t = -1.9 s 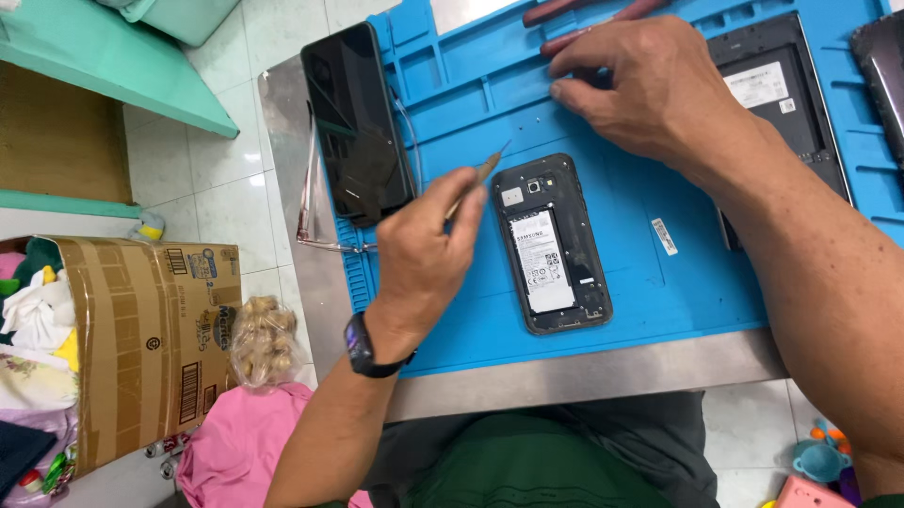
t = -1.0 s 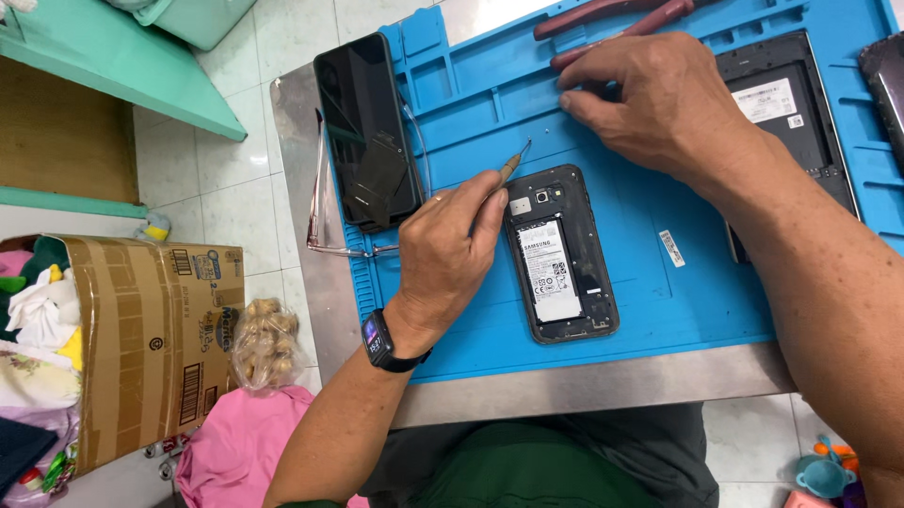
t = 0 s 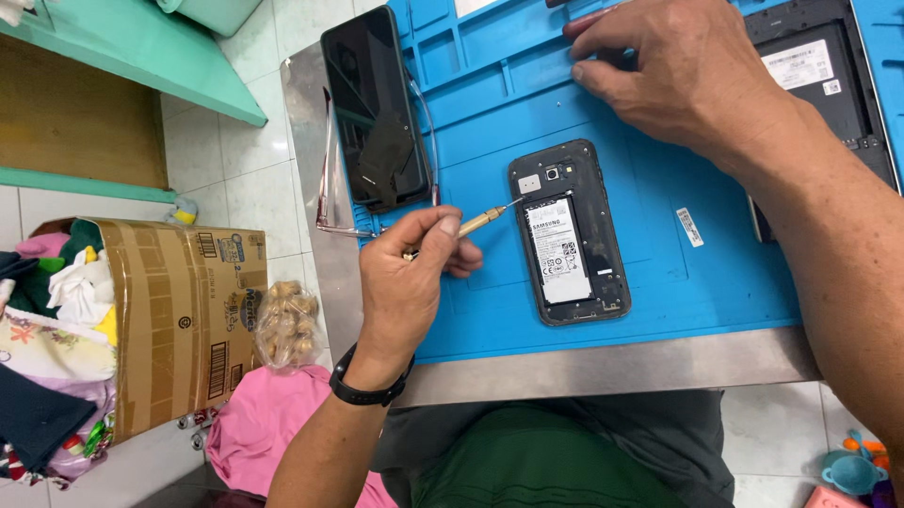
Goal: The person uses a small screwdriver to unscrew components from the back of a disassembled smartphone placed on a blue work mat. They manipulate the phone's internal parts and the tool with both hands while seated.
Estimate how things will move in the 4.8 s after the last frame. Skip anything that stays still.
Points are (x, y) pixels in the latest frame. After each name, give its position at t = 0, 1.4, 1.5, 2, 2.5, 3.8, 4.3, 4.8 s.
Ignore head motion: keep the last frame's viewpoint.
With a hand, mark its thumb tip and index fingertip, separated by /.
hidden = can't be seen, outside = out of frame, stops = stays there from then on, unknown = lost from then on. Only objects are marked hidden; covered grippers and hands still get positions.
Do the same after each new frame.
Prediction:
small gold precision screwdriver: (468, 227) (463, 226) (464, 225) (466, 226) (496, 200) hidden hidden hidden
left hand: (452, 222)/(463, 214) (447, 221)/(461, 216) (448, 220)/(461, 216) (452, 222)/(463, 222) (480, 182)/(475, 207) (517, 162)/(518, 156) (531, 188)/(527, 169) (527, 168)/(502, 159)

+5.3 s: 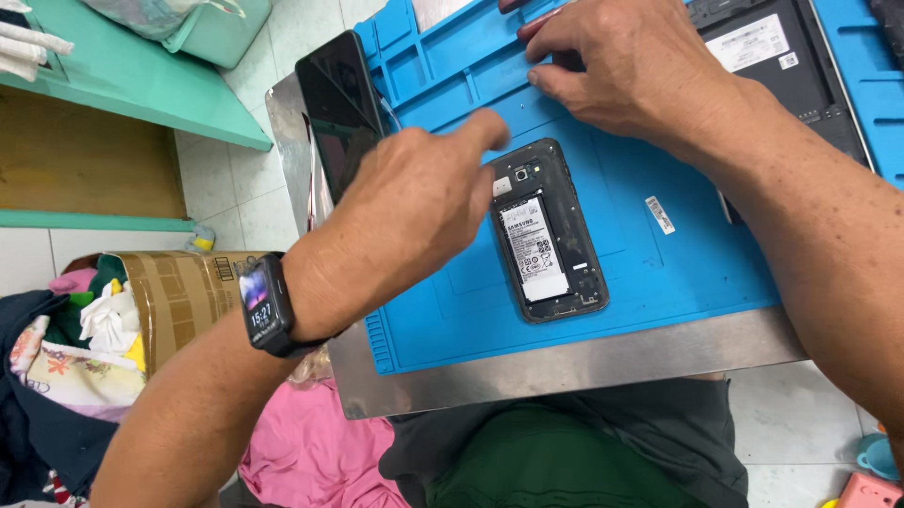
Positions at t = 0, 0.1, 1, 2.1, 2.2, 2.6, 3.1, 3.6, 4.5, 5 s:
small gold precision screwdriver: hidden hidden (479, 139) (475, 148) (476, 150) (480, 161) (470, 156) (468, 152) (473, 162) (478, 162)
left hand: (484, 170)/(493, 139) (476, 179)/(509, 147) (479, 154)/(477, 131) (465, 153)/(479, 140) (467, 157)/(481, 150) (475, 162)/(482, 160) (460, 160)/(469, 152) (458, 160)/(466, 147) (463, 171)/(472, 159) (467, 174)/(475, 158)
right hand: (544, 70)/(537, 58) (542, 67)/(535, 55) (547, 38)/(535, 32) (543, 80)/(534, 61) (549, 82)/(530, 77) (544, 100)/(513, 109) (558, 86)/(539, 95) (552, 96)/(536, 94) (548, 102)/(534, 101) (551, 109)/(538, 109)

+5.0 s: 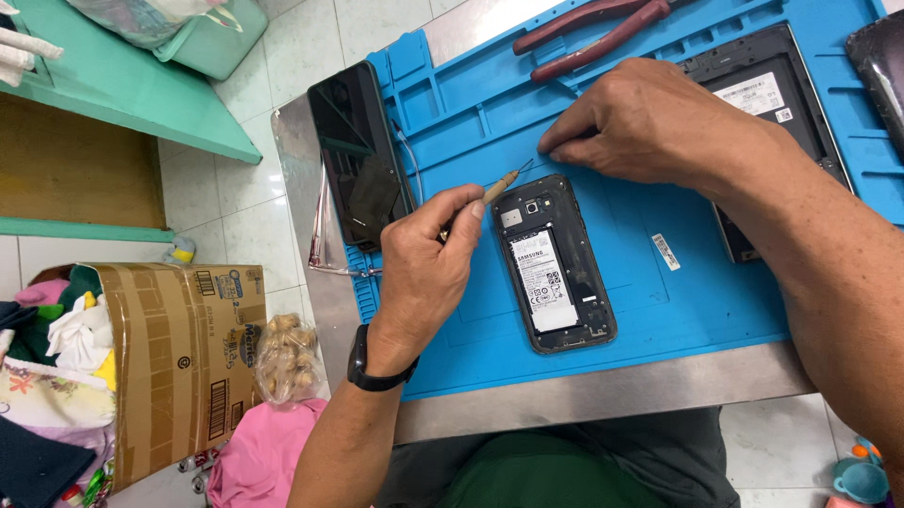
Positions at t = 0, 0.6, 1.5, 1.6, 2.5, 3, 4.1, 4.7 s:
small gold precision screwdriver: (489, 196) (497, 195) (500, 263) (501, 263) (498, 260) (500, 260) (497, 259) (504, 250)
left hand: (478, 208)/(485, 192) (490, 206)/(495, 192) (479, 276)/(490, 261) (482, 275)/(492, 258) (479, 269)/(491, 257) (481, 271)/(493, 256) (483, 270)/(490, 255) (496, 256)/(499, 255)
right hand: (558, 148)/(544, 146) (561, 144)/(545, 146) (561, 135)/(552, 130) (562, 135)/(551, 131) (558, 153)/(567, 155) (553, 203)/(580, 201) (561, 203)/(593, 204) (562, 206)/(575, 195)

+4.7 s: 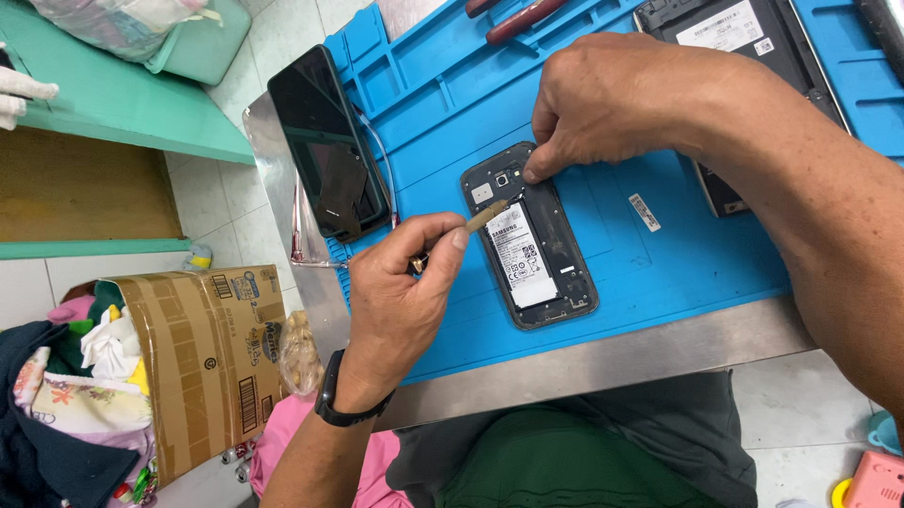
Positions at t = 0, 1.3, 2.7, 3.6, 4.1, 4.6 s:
left hand: (460, 234)/(466, 232) (463, 232)/(471, 230) (456, 259)/(457, 232) (441, 259)/(452, 238) (447, 257)/(452, 233) (453, 258)/(456, 236)
right hand: (531, 174)/(547, 162) (526, 181)/(550, 167) (533, 162)/(563, 171) (528, 174)/(550, 162) (519, 147)/(563, 155) (514, 141)/(559, 158)

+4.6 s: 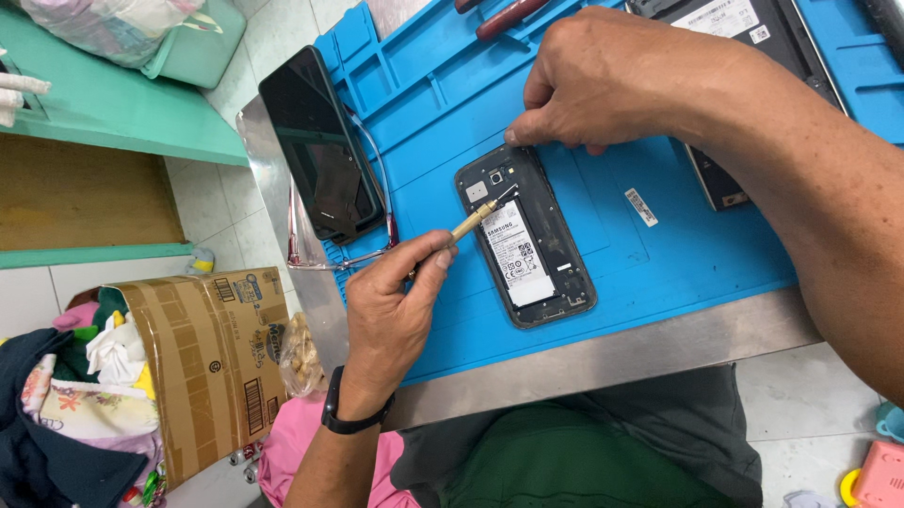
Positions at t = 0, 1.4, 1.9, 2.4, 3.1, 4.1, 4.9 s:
left hand: (448, 256)/(451, 234) (447, 257)/(451, 237) (433, 256)/(434, 242) (442, 250)/(445, 232) (437, 245)/(448, 234) (420, 233)/(436, 227) (426, 230)/(443, 223)
right hand: (506, 136)/(553, 151) (517, 176)/(552, 163) (525, 175)/(544, 150) (543, 173)/(567, 173) (537, 166)/(565, 170) (525, 158)/(562, 168) (526, 160)/(566, 167)

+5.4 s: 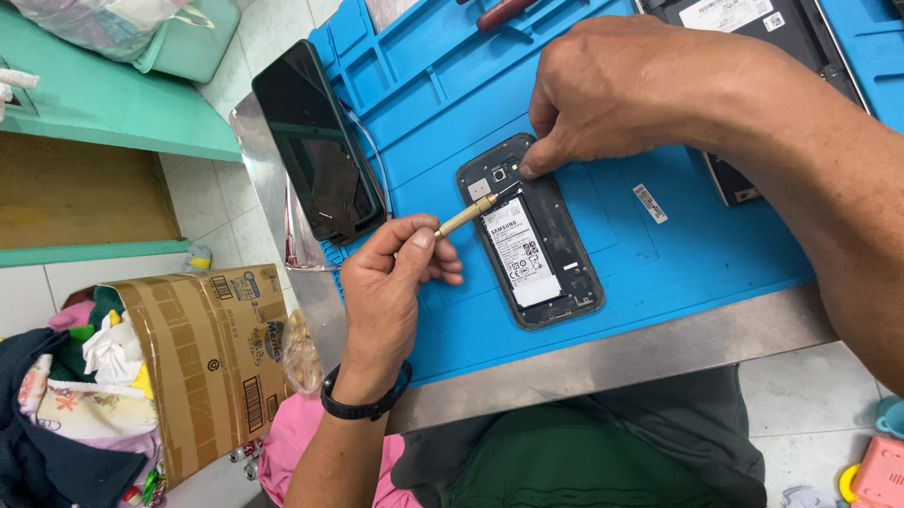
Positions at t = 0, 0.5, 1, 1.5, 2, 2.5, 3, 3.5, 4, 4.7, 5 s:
small gold precision screwdriver: (451, 226) (454, 226) (458, 228) (456, 227) (453, 228) (459, 225) (460, 225) (458, 226) (492, 197) hidden hidden
left hand: (426, 234)/(441, 226) (429, 241)/(442, 227) (434, 245)/(446, 232) (432, 243)/(445, 230) (430, 240)/(440, 228) (437, 234)/(448, 231) (437, 235)/(449, 235) (437, 238)/(447, 231) (487, 172)/(483, 158) (493, 180)/(538, 144) (506, 152)/(542, 113)
right hand: (528, 168)/(552, 156) (528, 165)/(559, 158) (528, 163)/(559, 156) (523, 171)/(559, 162) (517, 172)/(547, 150) (523, 175)/(550, 153) (523, 173)/(545, 148) (522, 174)/(544, 149) (524, 174)/(552, 151) (540, 125)/(571, 148) (528, 124)/(572, 145)

